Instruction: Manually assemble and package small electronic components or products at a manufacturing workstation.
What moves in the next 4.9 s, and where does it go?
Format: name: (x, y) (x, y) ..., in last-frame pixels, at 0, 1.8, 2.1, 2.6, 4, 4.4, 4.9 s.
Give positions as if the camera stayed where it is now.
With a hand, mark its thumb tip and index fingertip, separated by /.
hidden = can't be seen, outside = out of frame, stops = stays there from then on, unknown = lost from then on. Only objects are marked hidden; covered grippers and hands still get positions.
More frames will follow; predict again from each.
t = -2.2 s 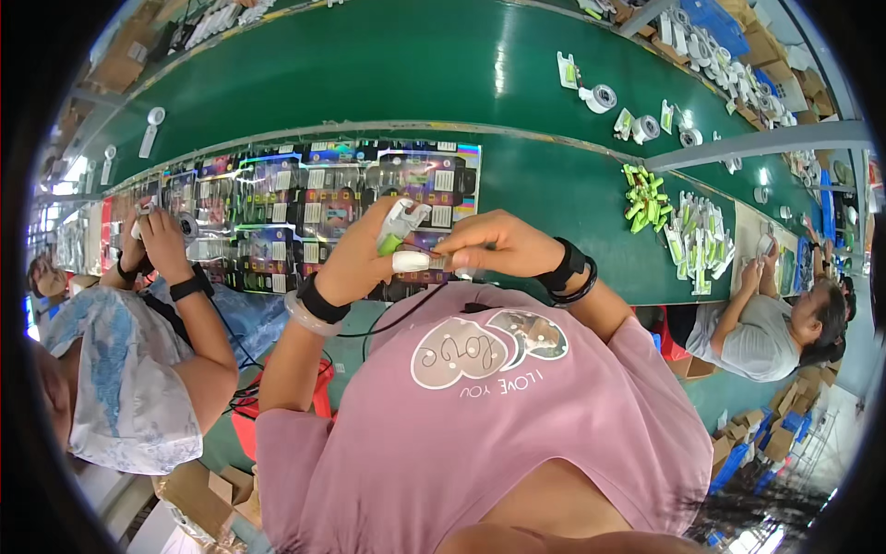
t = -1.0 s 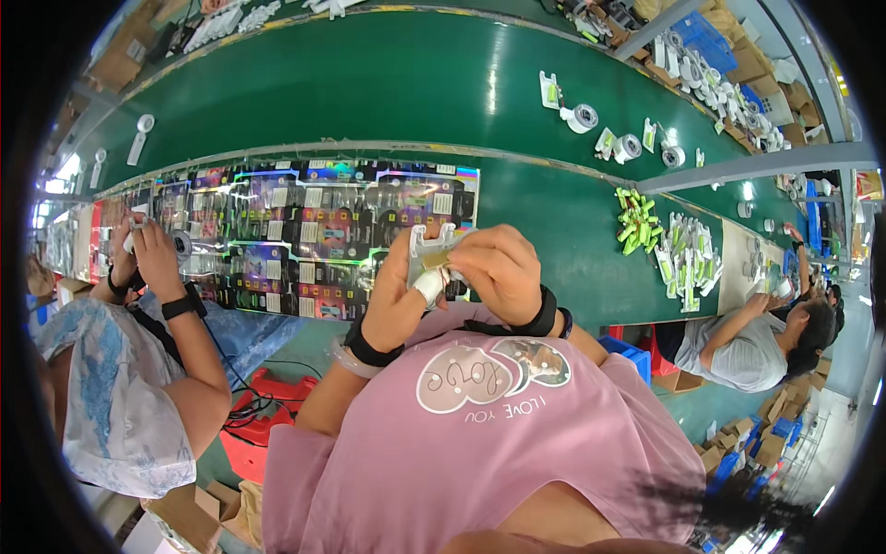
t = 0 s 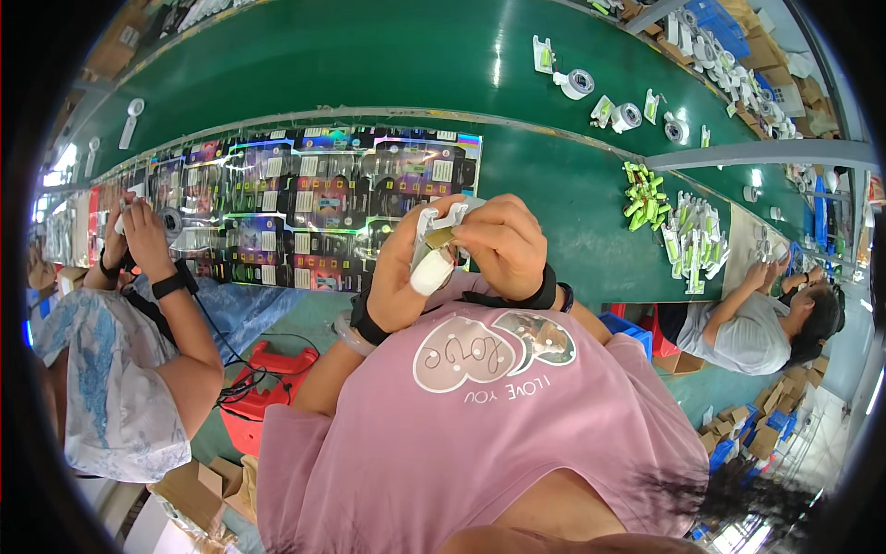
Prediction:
white handheld fan assembly with green battery: (442, 237) (446, 206) (453, 221) (455, 253) (447, 264) (390, 200) (370, 51)
white handheld fan assembly with green battery: (565, 73) (565, 73) (565, 73) (565, 73) (565, 73) (565, 73) (480, 49)
left hand: (448, 250)/(457, 204) (452, 206)/(456, 198) (461, 229)/(457, 205) (479, 278)/(463, 219) (445, 267)/(455, 238) (384, 211)/(384, 192) (365, 58)/(363, 55)
right hand: (456, 241)/(459, 234) (454, 216)/(465, 210) (463, 230)/(465, 217) (472, 267)/(472, 257) (454, 269)/(451, 261) (483, 172)/(482, 155) (479, 61)/(492, 59)

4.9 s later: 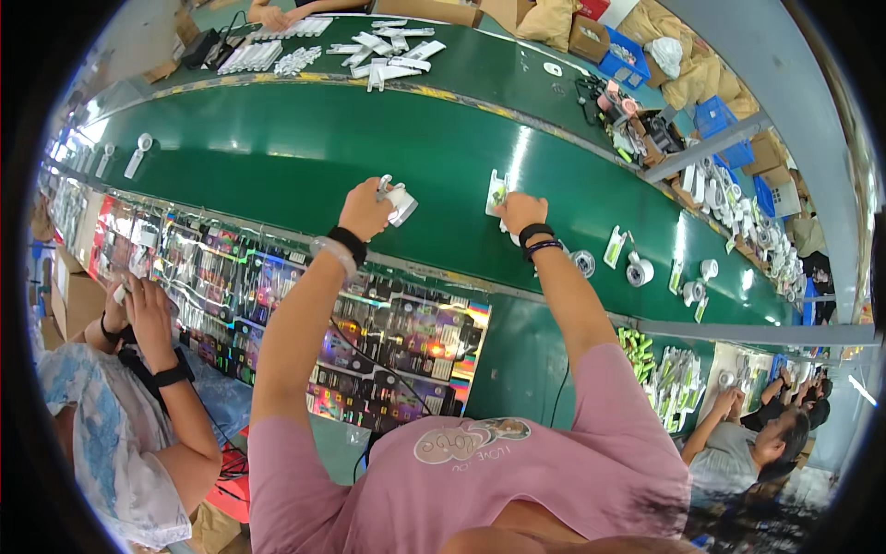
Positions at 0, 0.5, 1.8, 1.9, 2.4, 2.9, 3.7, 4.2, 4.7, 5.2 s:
white handheld fan assembly with green battery: (396, 202) (310, 186) stops
white handheld fan assembly with green battery: (501, 202) (475, 265) (440, 512) (445, 516) (459, 519) (452, 527) (457, 494) (397, 259) (383, 174) (345, 213)
white handheld fan assembly with green battery: (580, 263) (580, 263) (580, 263) (580, 263) (580, 263) (580, 263) (580, 263) (506, 245) (498, 240) (458, 348)
left hand: (389, 199)/(388, 193) (430, 234)/(422, 201) (445, 445)/(440, 410) (449, 448)/(444, 413) (454, 457)/(454, 423) (454, 466)/(454, 427) (445, 446)/(451, 420) (387, 246)/(394, 233) (400, 222)/(386, 187) (455, 340)/(453, 298)
right hand: (498, 207)/(510, 206) (484, 253)/(476, 259) (466, 439)/(465, 439) (466, 442)/(466, 444) (465, 449)/(467, 454) (462, 456)/(465, 461) (458, 446)/(460, 449) (485, 271)/(489, 257) (482, 255)/(479, 250) (461, 333)/(452, 322)

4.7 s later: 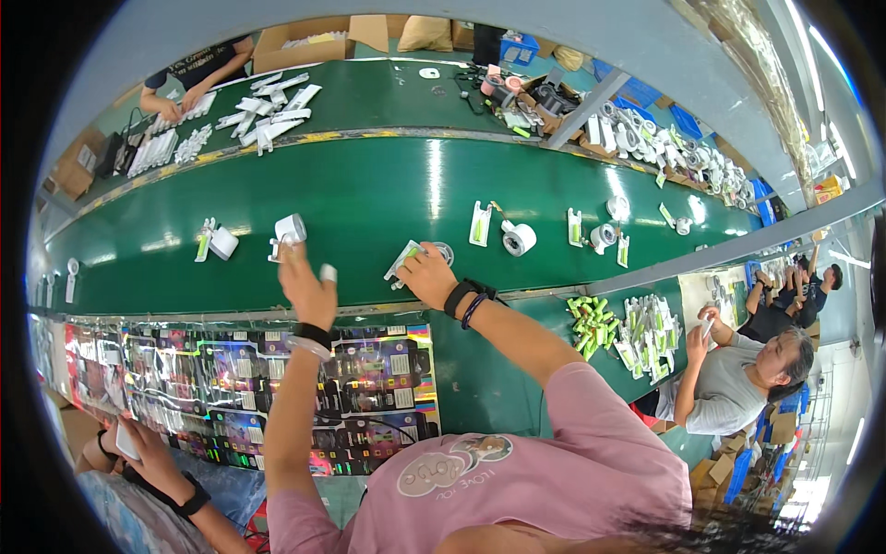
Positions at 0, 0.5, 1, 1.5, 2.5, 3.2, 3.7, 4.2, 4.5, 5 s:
white handheld fan assembly with green battery: (288, 234) (212, 271) stops
white handheld fan assembly with green battery: (419, 258) (410, 396) (451, 473) (421, 495) (423, 530) (433, 538) (434, 542) (432, 536) (423, 502) (327, 259)
white handheld fan assembly with green battery: (504, 233) (504, 233) (504, 233) (504, 233) (504, 233) (504, 233) (504, 233) (504, 233) (504, 233) (426, 222)
left hand: (321, 273)/(297, 245) (402, 370)/(387, 330) (423, 442)/(417, 408) (403, 439)/(404, 416) (410, 472)/(402, 434) (425, 480)/(414, 438) (429, 486)/(424, 447) (430, 474)/(426, 445) (413, 447)/(415, 420) (318, 254)/(312, 247)
right hand: (409, 277)/(405, 274) (403, 363)/(391, 355) (448, 431)/(441, 430) (443, 424)/(441, 420) (435, 454)/(434, 456) (438, 466)/(438, 469) (438, 466)/(439, 470) (437, 466)/(438, 469) (428, 442)/(425, 444) (431, 228)/(438, 213)

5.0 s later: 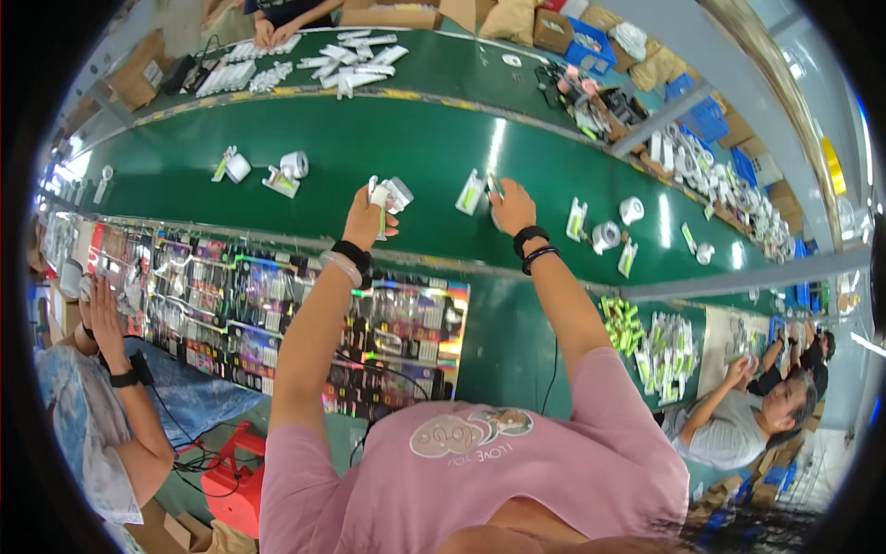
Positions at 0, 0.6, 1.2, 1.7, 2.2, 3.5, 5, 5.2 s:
white handheld fan assembly with green battery: (388, 199) (287, 185) stops
white handheld fan assembly with green battery: (485, 191) (441, 284) (416, 419) (422, 450) (431, 457) (426, 452) stops
left hand: (378, 196)/(373, 190) (433, 306)/(415, 244) (421, 386)/(412, 345) (416, 394)/(413, 353) (424, 410)/(422, 363) (431, 404)/(438, 376) (429, 414)/(436, 393) (429, 411)/(437, 388)
right hand: (488, 198)/(497, 186) (456, 286)/(450, 280) (449, 367)/(441, 355) (447, 386)/(446, 382) (444, 403)/(445, 402) (442, 406)/(445, 407) (436, 416)/(441, 418) (440, 416)/(442, 417)

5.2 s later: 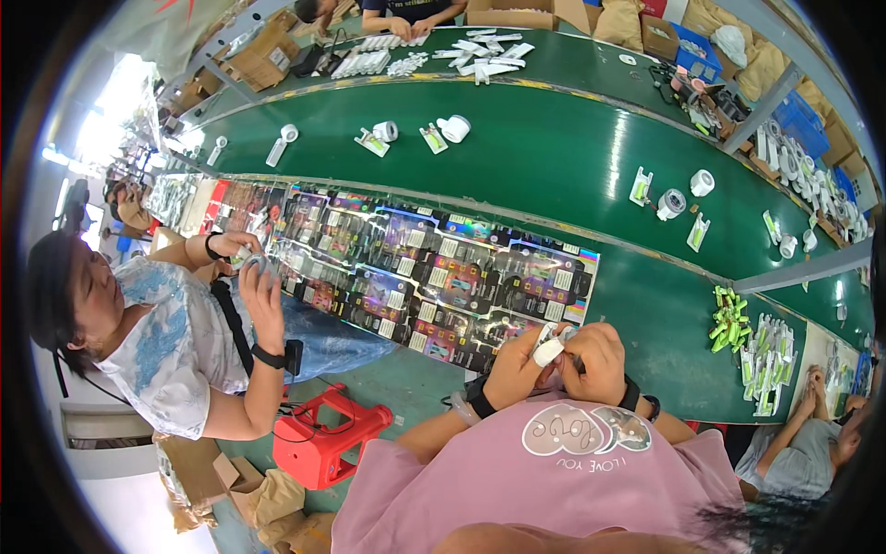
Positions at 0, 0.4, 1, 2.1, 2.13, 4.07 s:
white handheld fan assembly with green battery: (555, 343) (553, 332) (554, 353) (463, 259) (462, 246) (475, 135)
white handheld fan assembly with green battery: (659, 198) (659, 198) (659, 198) (659, 198) (659, 198) (601, 187)
left hand: (553, 346)/(563, 328) (557, 341)/(563, 313) (557, 353)/(567, 333) (458, 246)/(464, 235) (452, 228)/(458, 218) (598, 181)/(587, 172)

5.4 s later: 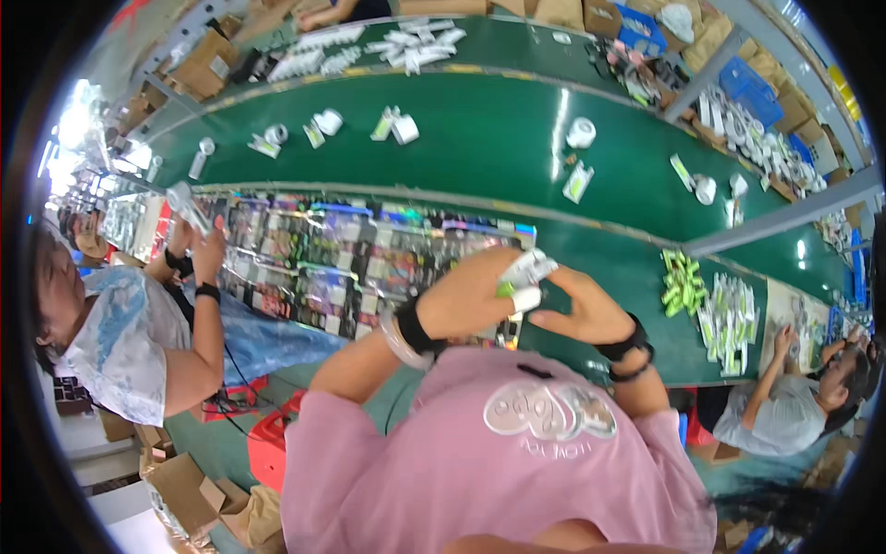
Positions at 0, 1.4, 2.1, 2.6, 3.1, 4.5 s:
white handheld fan assembly with green battery: (527, 274) (495, 310) (496, 313) (495, 301) (482, 272) (450, 158)
left hand: (534, 296)/(537, 267) (498, 326)/(502, 288) (492, 326)/(507, 286) (496, 311)/(503, 278) (479, 279)/(492, 259) (634, 373)/(633, 378)
right hand: (540, 303)/(528, 276) (515, 320)/(513, 315) (513, 317)/(512, 311) (514, 304)/(511, 298) (498, 279)/(498, 275) (557, 159)/(548, 151)

